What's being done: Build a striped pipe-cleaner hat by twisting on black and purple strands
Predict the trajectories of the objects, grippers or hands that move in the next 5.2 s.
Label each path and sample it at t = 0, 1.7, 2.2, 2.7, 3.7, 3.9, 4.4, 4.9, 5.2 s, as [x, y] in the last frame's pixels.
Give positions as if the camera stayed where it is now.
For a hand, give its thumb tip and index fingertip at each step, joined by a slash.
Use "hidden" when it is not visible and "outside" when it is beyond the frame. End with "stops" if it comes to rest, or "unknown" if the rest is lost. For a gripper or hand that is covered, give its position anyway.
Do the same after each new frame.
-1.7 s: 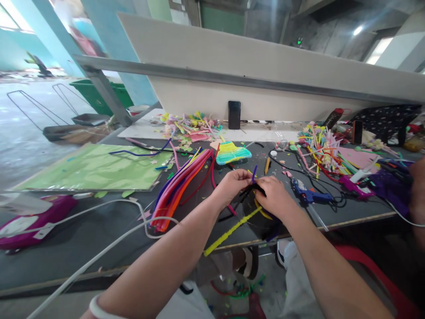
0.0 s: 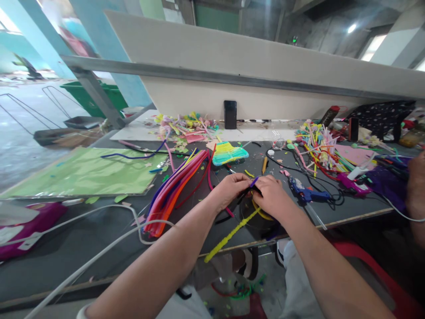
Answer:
red, yellow and black striped pipe-cleaner hat: [259, 202] [276, 180] [289, 202] [272, 172] [272, 172] [271, 173] [270, 173] [256, 157] [260, 159]
left hand: [253, 183]/[252, 185] [249, 175]/[244, 173] [260, 189]/[256, 188] [245, 172]/[243, 172] [250, 179]/[244, 181] [249, 181]/[243, 183] [245, 168]/[247, 179] [239, 165]/[236, 174] [241, 167]/[239, 175]
right hand: [255, 192]/[252, 188] [250, 186]/[249, 179] [264, 185]/[264, 177] [277, 166]/[268, 164] [280, 176]/[276, 176] [279, 176]/[275, 177] [278, 175]/[274, 173] [287, 167]/[277, 172] [282, 172]/[279, 175]

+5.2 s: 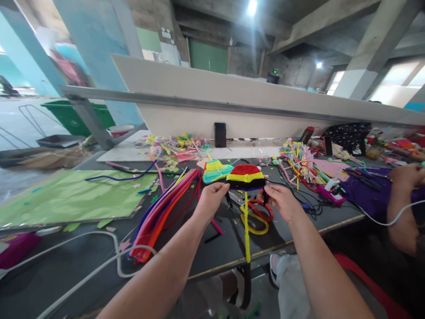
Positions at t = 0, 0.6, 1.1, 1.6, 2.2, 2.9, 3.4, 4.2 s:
red, yellow and black striped pipe-cleaner hat: [246, 177] [248, 176] [254, 177] [254, 203] [262, 224] [264, 234] [270, 236] [268, 233]
left hand: [230, 185]/[228, 192] [230, 186]/[227, 194] [234, 188]/[236, 192] [246, 207]/[246, 209] [244, 207]/[241, 211] [244, 214]/[243, 218] [253, 223]/[252, 228] [253, 223]/[246, 229]
right hand: [265, 188]/[263, 190] [268, 189]/[269, 191] [273, 187]/[275, 188] [250, 207]/[241, 197] [247, 212]/[247, 214] [249, 216]/[249, 219] [250, 219]/[252, 222] [252, 219]/[251, 222]

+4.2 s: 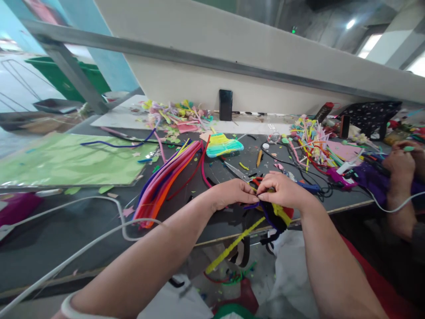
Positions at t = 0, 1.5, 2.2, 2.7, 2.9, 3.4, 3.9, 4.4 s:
red, yellow and black striped pipe-cleaner hat: [276, 211] [254, 147] [262, 153] [260, 164] [258, 163] [249, 151] [245, 151] [240, 147]
left hand: [261, 201]/[253, 205] [229, 161]/[226, 164] [239, 158]/[240, 167] [252, 182]/[246, 184] [251, 180]/[246, 181] [246, 171]/[244, 169] [246, 169]/[240, 168] [243, 166]/[238, 168]
right hand: [259, 197]/[259, 199] [274, 164]/[271, 168] [284, 163]/[280, 169] [281, 164]/[277, 171] [281, 163]/[278, 155] [251, 177]/[250, 178] [247, 178]/[245, 178] [249, 177]/[248, 181]

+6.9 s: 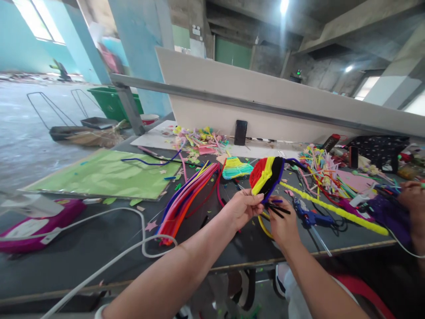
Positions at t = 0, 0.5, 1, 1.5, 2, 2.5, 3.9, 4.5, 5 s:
red, yellow and black striped pipe-cleaner hat: [267, 177] [269, 174] [279, 190] [285, 198] [283, 199] [278, 190] [276, 191] [278, 192] [277, 197]
left hand: [266, 197]/[263, 196] [264, 194]/[259, 196] [265, 200]/[261, 199] [270, 213]/[268, 222] [269, 215]/[260, 219] [266, 199]/[255, 207] [263, 204]/[253, 210] stops
right hand: [267, 206]/[271, 201] [263, 208]/[260, 206] [311, 194]/[292, 196] [298, 203]/[294, 202] [297, 202]/[293, 201] [298, 195]/[291, 194] [296, 200]/[294, 206] [299, 197]/[293, 205] [294, 207]/[291, 212]

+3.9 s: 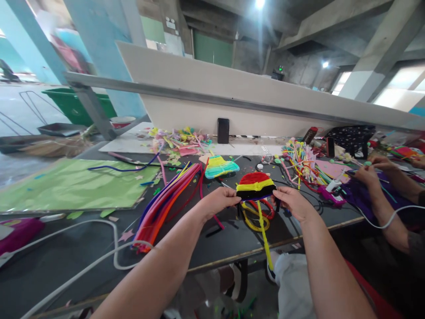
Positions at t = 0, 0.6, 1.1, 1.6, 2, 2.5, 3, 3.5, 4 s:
red, yellow and black striped pipe-cleaner hat: [255, 185] [257, 186] [257, 191] [255, 191] [253, 187] [251, 188] [249, 190] stops
left hand: [243, 199]/[234, 206] [242, 199]/[235, 206] [242, 198]/[235, 207] [241, 203]/[233, 208] [236, 196]/[231, 201] [239, 190]/[237, 194] [237, 192]/[236, 195] [240, 192]/[240, 193] [235, 203]/[237, 197]
right hand: [273, 191]/[273, 197] [277, 188]/[272, 196] [272, 198]/[271, 203] [270, 196]/[270, 202] [268, 194]/[269, 198] [266, 195]/[265, 200] [263, 192]/[259, 194] [264, 192]/[262, 195] unknown

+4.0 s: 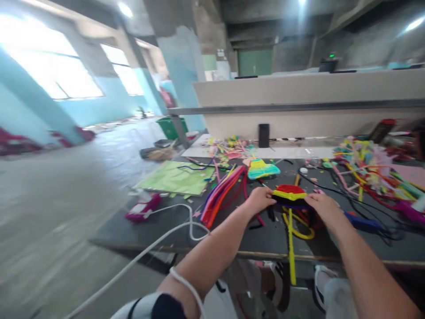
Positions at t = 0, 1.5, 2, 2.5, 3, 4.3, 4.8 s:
red, yellow and black striped pipe-cleaner hat: [290, 195] [289, 198] [288, 197] [292, 199] [292, 199] [292, 195] [305, 183]
long purple pipe cleaner: hidden hidden hidden hidden [196, 139] [317, 211] [335, 193]
left hand: [274, 203]/[276, 198] [235, 165]/[233, 163] unknown

